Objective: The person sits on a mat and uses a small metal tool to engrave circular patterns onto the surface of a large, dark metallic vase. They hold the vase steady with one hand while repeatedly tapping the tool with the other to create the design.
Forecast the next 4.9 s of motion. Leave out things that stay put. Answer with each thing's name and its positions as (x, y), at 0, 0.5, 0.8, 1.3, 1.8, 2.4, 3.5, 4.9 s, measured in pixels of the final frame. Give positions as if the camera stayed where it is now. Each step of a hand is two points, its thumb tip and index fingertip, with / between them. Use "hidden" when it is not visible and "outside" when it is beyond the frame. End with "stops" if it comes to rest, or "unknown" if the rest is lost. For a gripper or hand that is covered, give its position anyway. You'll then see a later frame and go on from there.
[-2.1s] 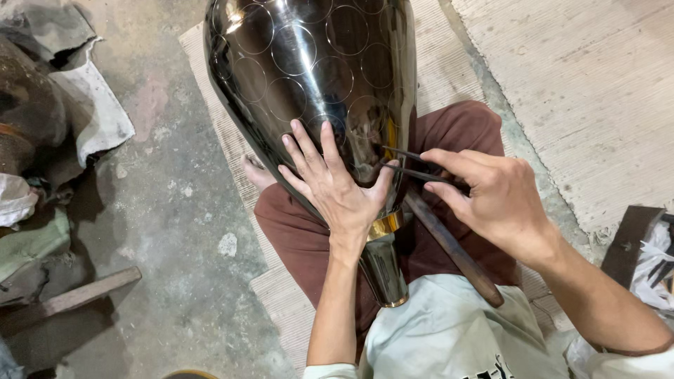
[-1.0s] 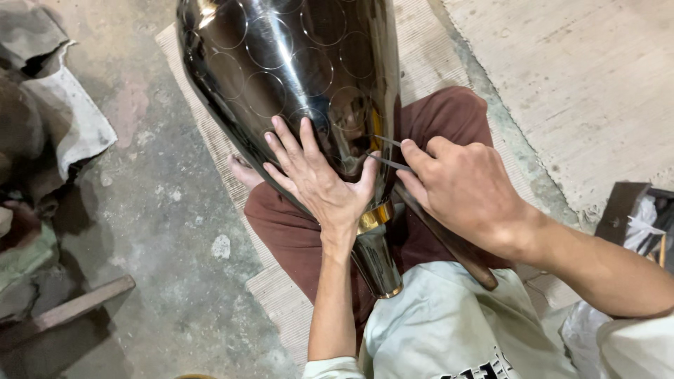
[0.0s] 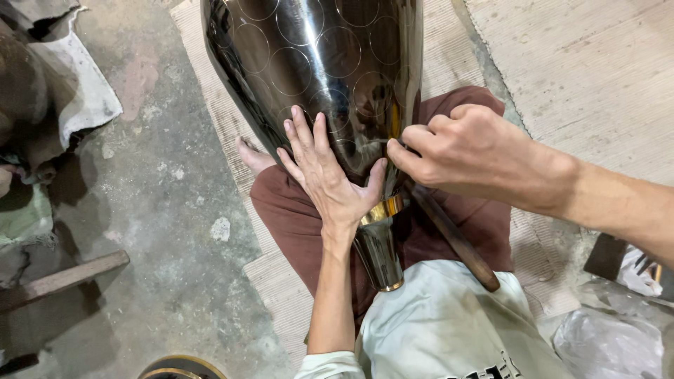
small metal divider compass: (385, 147) (383, 148) (381, 137) (400, 149) (430, 150) (382, 133) (453, 164) (466, 189)
left hand: (384, 158)/(316, 113) (383, 160)/(316, 112) (358, 159)/(303, 95) (361, 162)/(310, 92) (410, 136)/(407, 135) (348, 132)/(340, 47) (375, 221)/(313, 193) (398, 237)/(331, 211)
right hand: (423, 150)/(410, 137) (419, 154)/(409, 141) (422, 136)/(427, 125) (410, 156)/(431, 169) (412, 134)/(420, 140) (402, 147)/(391, 126) (461, 190)/(447, 155) (485, 195)/(475, 164)

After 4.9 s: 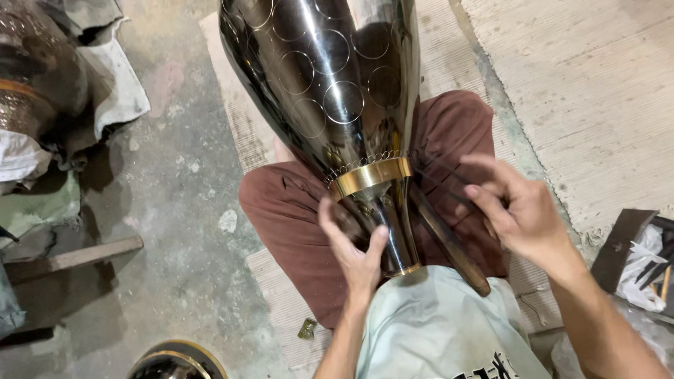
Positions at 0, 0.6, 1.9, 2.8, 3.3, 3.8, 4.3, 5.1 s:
small metal divider compass: (453, 185) (410, 137) (405, 148) (397, 141) (399, 139) (399, 137) (397, 136) (391, 132)
left hand: (385, 228)/(324, 202) (405, 170)/(393, 133) (397, 187)/(386, 152) (400, 185)/(392, 155) (397, 188)/(389, 155) (385, 196)/(371, 163) stops
right hand: (470, 191)/(462, 162) (417, 158)/(415, 125) (425, 162)/(407, 155) (426, 153)/(413, 145) (426, 149)/(417, 144) (429, 148)/(423, 143) (428, 148)/(420, 142) (415, 134)/(397, 132)

